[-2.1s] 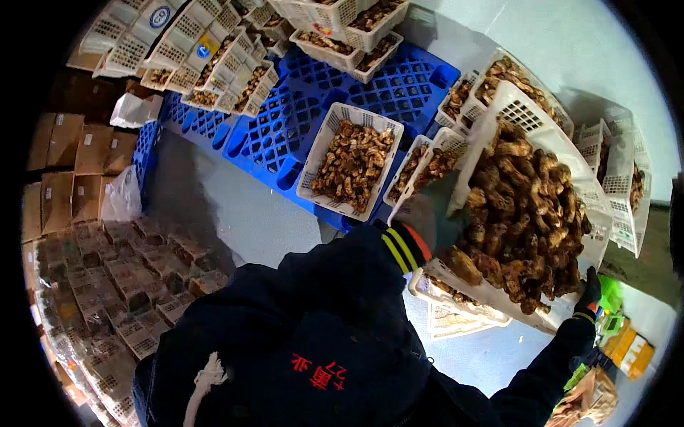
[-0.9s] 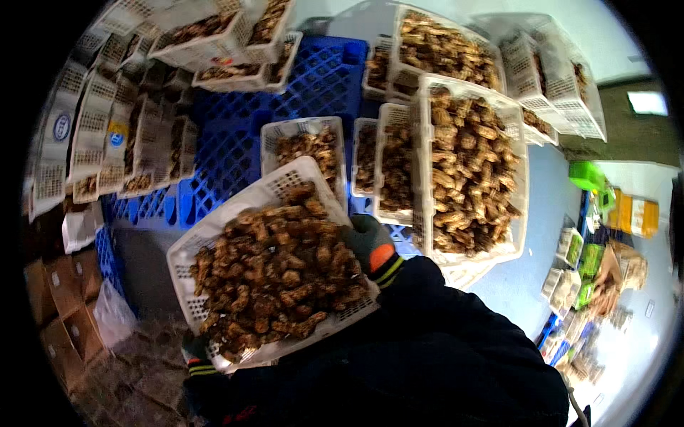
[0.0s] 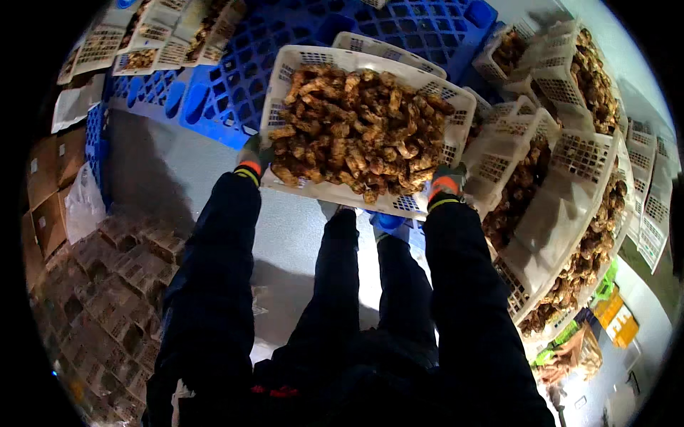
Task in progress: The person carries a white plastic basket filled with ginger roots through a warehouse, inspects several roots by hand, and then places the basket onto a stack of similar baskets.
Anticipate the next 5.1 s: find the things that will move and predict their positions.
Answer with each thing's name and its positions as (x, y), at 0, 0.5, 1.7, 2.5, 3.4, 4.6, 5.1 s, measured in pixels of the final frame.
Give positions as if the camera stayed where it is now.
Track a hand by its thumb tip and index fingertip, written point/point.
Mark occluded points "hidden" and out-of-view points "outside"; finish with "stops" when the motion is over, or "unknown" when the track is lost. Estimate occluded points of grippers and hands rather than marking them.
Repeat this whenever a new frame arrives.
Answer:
white plastic basket of brown roots: (363, 128) (382, 126) (377, 128) (374, 131) (404, 114) stops
left hand: (282, 146)/(271, 131) (350, 152)/(340, 125) (313, 164)/(299, 149) (307, 169)/(314, 158) (419, 152)/(413, 132) (631, 306)/(641, 295) (614, 317)/(620, 309)
right hand: (443, 166)/(458, 163) (419, 198)/(428, 186) (415, 171)/(430, 155) (430, 188)/(446, 175) (625, 283)/(642, 272) (613, 316)/(618, 309) (620, 345)/(627, 342)

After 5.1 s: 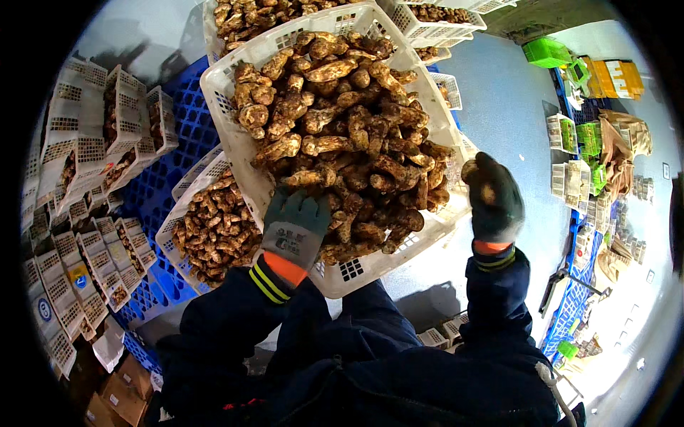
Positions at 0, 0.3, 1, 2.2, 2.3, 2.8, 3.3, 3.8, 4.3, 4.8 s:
white plastic basket of brown roots: (217, 227) (217, 227) (210, 251) (131, 331) (162, 343) (338, 296) (365, 238) (440, 230) (365, 251) (466, 415)
left hand: (315, 217)/(320, 194) (290, 257)/(294, 233) (181, 300)/(175, 301) (119, 382)/(114, 370) (123, 391)/(112, 377) (197, 382)/(174, 356) (334, 381)/(321, 358) (374, 353)/(356, 330) (342, 323)/(334, 301) (269, 290)/(284, 283)
right hand: (464, 179)/(471, 158) (388, 230)/(402, 196) (215, 247)/(218, 233) (174, 389)/(142, 371) (464, 287)/(460, 214) (587, 142)/(571, 114) (470, 274)/(471, 258) (499, 271)/(500, 260) (473, 255)/(471, 244) (469, 257)/(462, 245)

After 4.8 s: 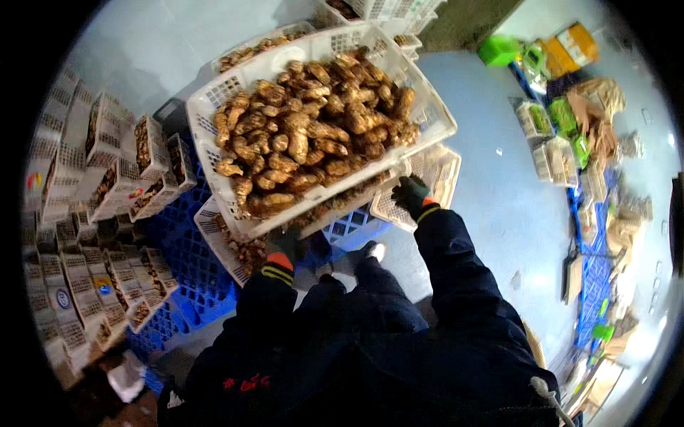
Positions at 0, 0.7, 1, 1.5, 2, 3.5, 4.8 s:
left hand: (283, 218)/(292, 218) (365, 216)/(362, 213) (555, 219)/(544, 217) (609, 254)/(605, 253) (637, 253)/(631, 262) (617, 287)/(614, 284) (622, 269)/(621, 268)
right hand: (406, 178)/(403, 177) (507, 288)/(500, 283) (596, 268)/(590, 242) (622, 251)/(624, 239) (624, 268)/(625, 265) (595, 349)/(594, 348) (626, 305)/(626, 306)

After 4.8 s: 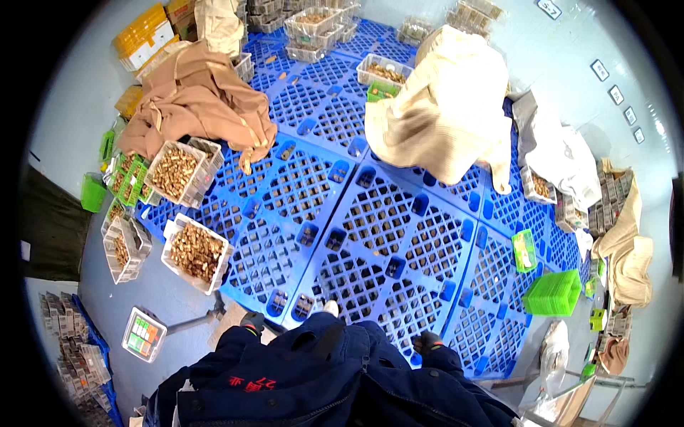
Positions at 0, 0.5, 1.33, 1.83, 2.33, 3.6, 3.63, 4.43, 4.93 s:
left hand: (263, 315)/(262, 315) (287, 212)/(287, 217) (261, 89)/(261, 92) (281, 64)/(278, 65) (294, 32)/(294, 35) (413, 6)/(414, 7) (417, 6)/(418, 7) (461, 1)/(462, 1) outside/(459, 1)
right hand: (420, 331)/(417, 336) (421, 254)/(418, 259) (385, 115)/(388, 115) (379, 70)/(379, 70) (380, 56)/(376, 61) (449, 4)/(456, 8) (451, 4)/(458, 7) (456, 3)/(457, 3) (476, 11)/(478, 12)

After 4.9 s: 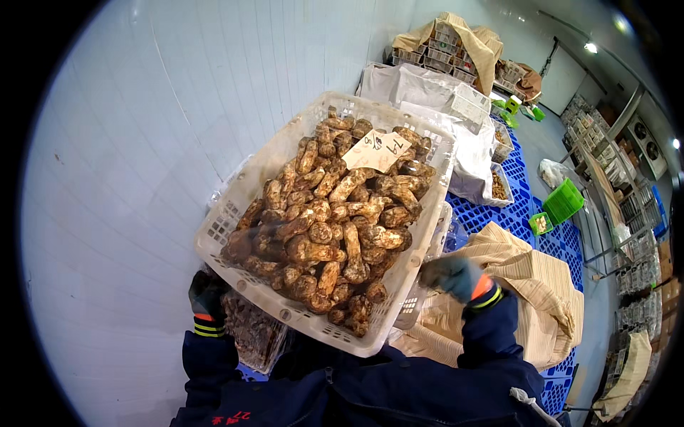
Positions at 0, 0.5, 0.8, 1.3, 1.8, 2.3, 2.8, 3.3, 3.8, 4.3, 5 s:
white basket of roots with a 7-9 paper label: (331, 213) (334, 222) (341, 237) (376, 315) (395, 298) (289, 306) (302, 286) (308, 285) (305, 287) (305, 307) (293, 315)
clear plastic wrap: (331, 213) (334, 222) (341, 237) (376, 315) (395, 298) (289, 306) (302, 286) (308, 285) (305, 287) (302, 305) (288, 315)
left hand: (214, 275)/(219, 271) (247, 314)/(277, 301) (282, 315)/(286, 295) (302, 415)/(296, 399) outside/(290, 407) (265, 361)/(262, 360) (283, 328)/(284, 331) (286, 339)/(289, 341) (275, 328)/(275, 330) (279, 353)/(283, 351) (245, 335)/(249, 333)
right hand: (434, 282)/(424, 270) (450, 127)/(442, 128) (434, 134)/(437, 135) (510, 156)/(499, 147) (468, 174)/(452, 161) (321, 250)/(314, 240) (337, 257)/(338, 251) (332, 250)/(331, 247) (330, 253)/(330, 249) (321, 269)/(322, 268) (314, 279)/(316, 278)

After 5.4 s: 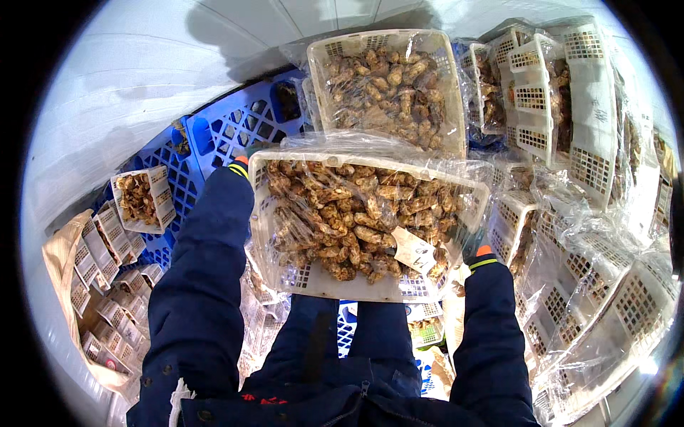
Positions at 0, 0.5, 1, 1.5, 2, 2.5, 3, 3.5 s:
white basket of roots with a 7-9 paper label: (366, 222) (365, 218) (377, 196) (379, 193) (395, 205) (396, 202) (419, 212) (419, 204)
clear plastic wrap: (363, 211) (358, 198) (362, 180) (366, 183) (271, 175) (328, 134) (309, 147) (276, 227)
left hand: (262, 135)/(269, 132) (245, 153)/(251, 149) (250, 182)/(260, 180) (260, 223)/(264, 221) (166, 210)/(167, 212) (298, 121)/(298, 76) (271, 112)/(265, 109) (295, 255)/(297, 255)
right hand: (459, 222)/(460, 224) (456, 254)/(465, 239) (467, 220)/(473, 208) (470, 212)/(477, 201) (480, 227)/(484, 215) (483, 191)/(494, 165) (476, 192)/(474, 180) (474, 166)/(477, 152)

